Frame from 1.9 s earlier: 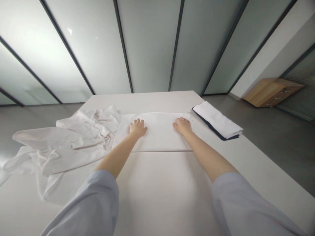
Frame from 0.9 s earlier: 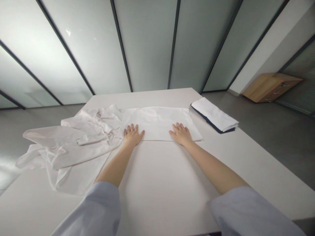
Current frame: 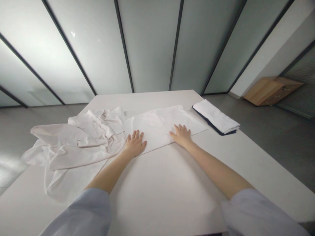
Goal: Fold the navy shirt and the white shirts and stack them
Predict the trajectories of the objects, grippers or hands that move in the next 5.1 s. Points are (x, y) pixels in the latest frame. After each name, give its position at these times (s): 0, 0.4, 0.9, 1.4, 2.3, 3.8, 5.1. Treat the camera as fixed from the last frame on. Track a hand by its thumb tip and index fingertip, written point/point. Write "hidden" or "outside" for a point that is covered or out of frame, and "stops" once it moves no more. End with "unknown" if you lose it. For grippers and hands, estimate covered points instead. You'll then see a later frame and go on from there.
white shirt: (158, 128) (156, 131) (160, 134) (158, 139) (158, 139) (158, 142) (157, 143)
left hand: (145, 141)/(142, 134) (160, 155)/(155, 151) (155, 144)/(152, 135) (139, 130)/(134, 127) (141, 129)/(133, 118) (143, 133)/(141, 126) (142, 137)/(142, 127)

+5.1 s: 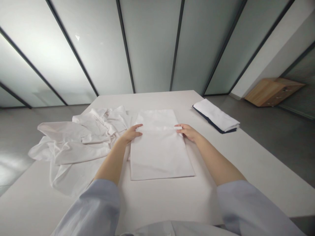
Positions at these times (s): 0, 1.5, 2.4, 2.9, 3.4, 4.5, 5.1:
white shirt: (158, 141) (159, 123) (158, 123) (158, 126) (158, 125) (158, 131) (160, 131)
left hand: (143, 135)/(144, 125) (139, 136)/(143, 130) (140, 131)/(138, 127) (138, 137)/(142, 129) (139, 133)/(141, 130) (137, 128)/(137, 132) (153, 130)/(152, 122)
right hand: (176, 132)/(174, 127) (180, 135)/(175, 130) (179, 132)/(177, 127) (177, 138)/(173, 130) (178, 135)/(176, 131) (178, 128)/(180, 132) (169, 128)/(168, 122)

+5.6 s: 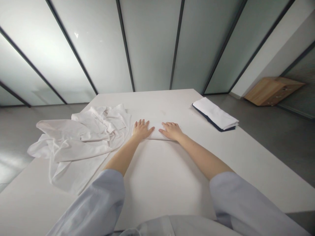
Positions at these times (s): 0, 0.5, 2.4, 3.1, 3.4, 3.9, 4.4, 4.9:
white shirt: (157, 131) (154, 136) (213, 111) (217, 113) stops
left hand: (153, 128)/(148, 121) (141, 124)/(136, 120) (138, 125)/(135, 121) (142, 129)/(142, 126) (142, 129)/(143, 127) (142, 129)/(142, 127) (142, 129)/(142, 127) (121, 128)/(114, 121)
right hand: (160, 131)/(162, 124) (152, 135)/(161, 129) (216, 111)/(222, 114) (177, 121)/(176, 119) (171, 129)/(169, 128) stops

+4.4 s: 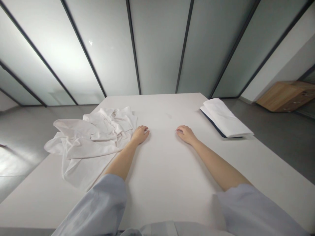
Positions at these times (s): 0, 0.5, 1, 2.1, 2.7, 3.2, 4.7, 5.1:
white shirt: (98, 131) (102, 132) (101, 130) (152, 137) (169, 127) (166, 124) (168, 121) (167, 118)
left hand: (148, 132)/(148, 130) (127, 130)/(121, 123) (110, 126)/(111, 123) (163, 152)/(165, 139) (154, 134)/(152, 128) (163, 144)/(163, 136) (153, 134)/(151, 125) (148, 132)/(147, 129)
right hand: (177, 132)/(175, 132) (177, 132)/(175, 132) (177, 133)/(176, 132) (171, 136)/(170, 131) (189, 127)/(193, 127) (178, 131)/(182, 133) (176, 134)/(179, 138) (173, 137)/(173, 131)

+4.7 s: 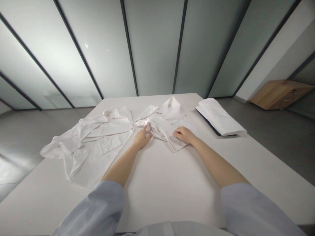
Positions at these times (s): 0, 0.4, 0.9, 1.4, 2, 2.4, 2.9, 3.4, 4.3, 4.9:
left hand: (151, 134)/(148, 126) (145, 132)/(144, 130) (147, 132)/(147, 128) (151, 135)/(148, 128) (160, 138)/(156, 134) (149, 133)/(150, 134) (139, 129)/(141, 129) (155, 138)/(152, 132) (143, 133)/(143, 130) (142, 133)/(143, 130)
right hand: (173, 134)/(176, 137) (170, 137)/(170, 130) (183, 124)/(182, 120) (177, 134)/(174, 130) (176, 124)/(176, 127) (174, 135)/(173, 127) (182, 123)/(182, 125) (173, 136)/(174, 133) (189, 124)/(188, 124) (193, 117)/(190, 115)

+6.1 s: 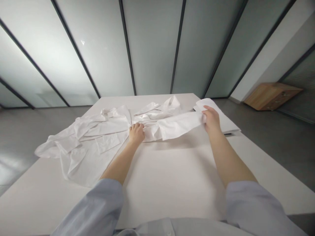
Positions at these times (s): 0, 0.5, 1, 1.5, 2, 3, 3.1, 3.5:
left hand: (141, 131)/(144, 127) (148, 132)/(147, 135) (151, 136)/(149, 130) (151, 133)/(146, 132) (153, 132)/(145, 128) (155, 137)/(157, 137) (156, 138)/(158, 137) (158, 140)/(161, 140)
right hand: (203, 110)/(202, 108) (173, 131)/(171, 129) (171, 133)/(173, 129) (172, 130)/(175, 129) (167, 130)/(168, 125) (168, 148)/(167, 148) (169, 145)/(170, 146) (167, 136)/(164, 140)

